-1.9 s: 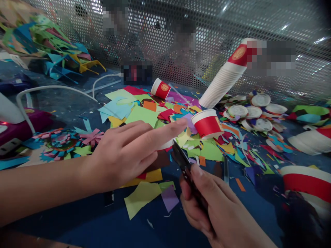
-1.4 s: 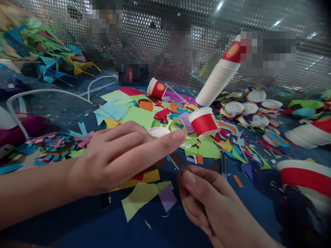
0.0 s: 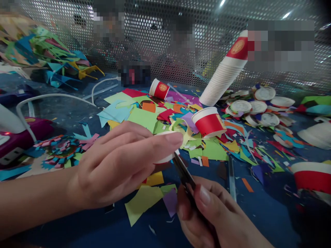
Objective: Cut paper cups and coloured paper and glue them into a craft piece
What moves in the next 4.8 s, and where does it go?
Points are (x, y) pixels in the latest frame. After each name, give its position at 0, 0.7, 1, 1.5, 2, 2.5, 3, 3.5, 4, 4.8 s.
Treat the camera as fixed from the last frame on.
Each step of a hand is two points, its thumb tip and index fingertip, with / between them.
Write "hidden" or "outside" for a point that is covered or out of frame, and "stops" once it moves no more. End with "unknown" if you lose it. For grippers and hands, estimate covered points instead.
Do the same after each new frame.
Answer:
scissors: (186, 176) (186, 185) (220, 205) (203, 172) (207, 176) (210, 166) (205, 153) (203, 164) (189, 171) (188, 175)
white paper cup base: (164, 148) (163, 142) (163, 141) (166, 162) (167, 169) (169, 179) (172, 184) (166, 165) (167, 169) (168, 174)
right hand: (191, 179)/(183, 218) (193, 186)/(185, 224) (195, 213)/(192, 195) (194, 178)/(200, 167) (194, 179)/(205, 182) (182, 173)/(208, 177) (184, 166)/(198, 167) (192, 172)/(194, 166) (182, 177)/(189, 188) (178, 182)/(184, 192)

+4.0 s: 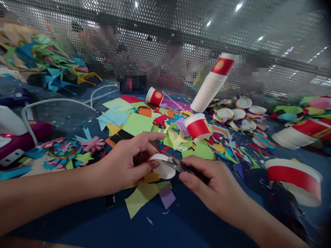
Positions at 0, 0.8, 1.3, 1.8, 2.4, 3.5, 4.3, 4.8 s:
scissors: (182, 167) (181, 171) (195, 152) (198, 153) hidden hidden (202, 162) (202, 162)
white paper cup base: (163, 166) (164, 170) (163, 167) (157, 172) (162, 177) (168, 188) (151, 168) (154, 166)
small brown paper strip: (177, 161) (177, 161) (177, 161) (177, 161) (178, 161) (180, 175) (161, 152) (159, 160)
left hand: (157, 161)/(164, 139) (155, 167)/(166, 140) (156, 164)/(163, 132) (154, 162)/(167, 155) (165, 190)/(173, 163) (170, 209)/(173, 149) (166, 153)/(160, 147) (162, 160)/(160, 146)
right hand: (176, 171)/(182, 182) (172, 175)/(178, 186) (195, 156)/(190, 174) (196, 155)/(195, 149) (176, 162)/(168, 154) (176, 160)/(177, 164) (201, 157)/(199, 160) (206, 154)/(202, 151)

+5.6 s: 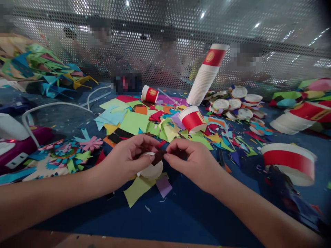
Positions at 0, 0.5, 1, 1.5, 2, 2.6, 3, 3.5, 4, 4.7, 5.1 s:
white paper cup base: (151, 167) (151, 167) (149, 163) (150, 163) (150, 164) (149, 165) (149, 166) (150, 163) (146, 154) (150, 149) (155, 151)
small brown paper strip: (158, 157) (158, 158) (157, 155) (156, 153) (155, 154) (154, 157) (154, 157) (149, 140) (138, 137) (135, 134) (141, 137)
small brown paper strip: hidden hidden hidden hidden hidden hidden hidden (196, 156) (153, 165) (155, 154) (159, 151)
left hand: (158, 158)/(158, 146) (157, 159)/(159, 146) (157, 154)/(157, 145) (159, 154)/(159, 144) (155, 153)/(159, 143) (153, 153)/(162, 149) (153, 154)/(161, 151) (155, 153)/(147, 150) (152, 142)/(142, 141) (149, 135)/(136, 136) (152, 139)/(143, 138)
right hand: (165, 156)/(167, 160) (165, 155)/(168, 161) (207, 132)/(206, 135) (211, 163)/(202, 154) (213, 163)/(208, 159) (211, 162)/(211, 162) (213, 160)/(213, 162) (203, 160)/(193, 146) (154, 166)/(159, 153) (156, 157)/(156, 146) (160, 155)/(161, 147)

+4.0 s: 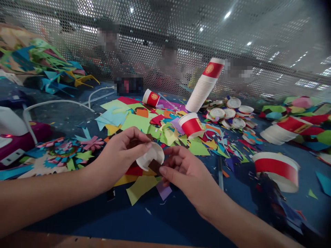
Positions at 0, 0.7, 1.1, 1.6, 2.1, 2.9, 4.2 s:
white paper cup base: (150, 156) (154, 151) (159, 154) (160, 161) (156, 167) (159, 165) (161, 168)
small brown paper strip: (145, 139) (146, 136) (151, 139) (149, 152) (147, 154) (152, 159) (153, 164)
small brown paper strip: (155, 167) (159, 157) (162, 154) (167, 164) (164, 169) (167, 166) (168, 166)
left hand: (156, 144)/(146, 143) (155, 138)/(141, 138) (158, 141)/(148, 141) (150, 159)/(141, 151) (149, 161)/(145, 168) (150, 160)/(151, 153) (149, 165)/(153, 164)
right hand: (157, 169)/(161, 156) (159, 160)/(159, 149) (163, 157)/(164, 150) (168, 167)/(161, 156) (163, 173)/(160, 166) (166, 171)/(162, 164) (168, 172)/(161, 167)

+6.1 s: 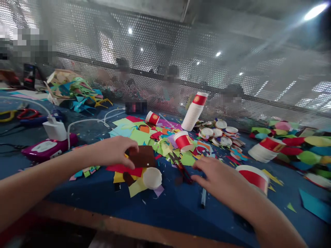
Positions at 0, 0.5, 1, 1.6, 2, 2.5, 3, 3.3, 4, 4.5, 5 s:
scissors: (181, 169) (180, 161) (189, 146) (177, 158) (184, 146) (180, 142) (178, 150) (177, 154) (178, 157) (173, 160) (175, 161)
brown paper sheet: (143, 156) (144, 154) (140, 116) (156, 132) (165, 145) (173, 164) stops
black paper sheet: (126, 149) (126, 149) (126, 149) (126, 149) (126, 149) (139, 132) (132, 128) (137, 128) (149, 128) (154, 136) (155, 138)
red paper with curved cutout: (123, 169) (123, 169) (123, 169) (123, 169) (123, 169) (133, 152) (133, 153) (130, 162) (119, 193) stops
left hand: (134, 168)/(135, 156) (142, 141)/(140, 140) (139, 125)/(138, 124) (147, 137)/(141, 138) (139, 148)/(146, 132) (132, 138)/(131, 140) (139, 129)/(138, 129) unknown
right hand: (193, 174)/(194, 174) (176, 164)/(182, 165) (187, 152)/(187, 153) (177, 163)/(176, 156) (184, 152)/(184, 150) (184, 151)/(184, 149) unknown

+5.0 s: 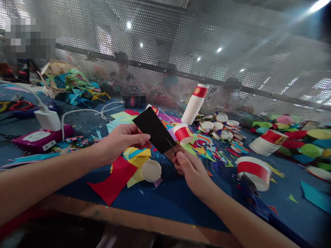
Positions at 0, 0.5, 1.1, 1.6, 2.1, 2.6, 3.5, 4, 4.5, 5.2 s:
scissors: (174, 150) (168, 154) (167, 154) (169, 156) (169, 156) (174, 151) (167, 161) (167, 161) (166, 161) (163, 164)
black paper sheet: (154, 130) (157, 138) (160, 143) (162, 144) (162, 144) (161, 144) (160, 142) (161, 143) (162, 143) (163, 147)
left hand: (151, 138)/(146, 139) (151, 138)/(155, 136) (154, 156)/(161, 138) (153, 165)/(164, 135) (152, 165)/(163, 133) unknown
right hand: (177, 150)/(175, 164) (170, 154)/(170, 168) (169, 154)/(175, 169) (170, 155)/(171, 171) (170, 154)/(171, 172) (175, 150)/(174, 165) (168, 159)/(170, 176) (167, 158)/(171, 175) (165, 160)/(173, 177) (162, 160)/(170, 178)

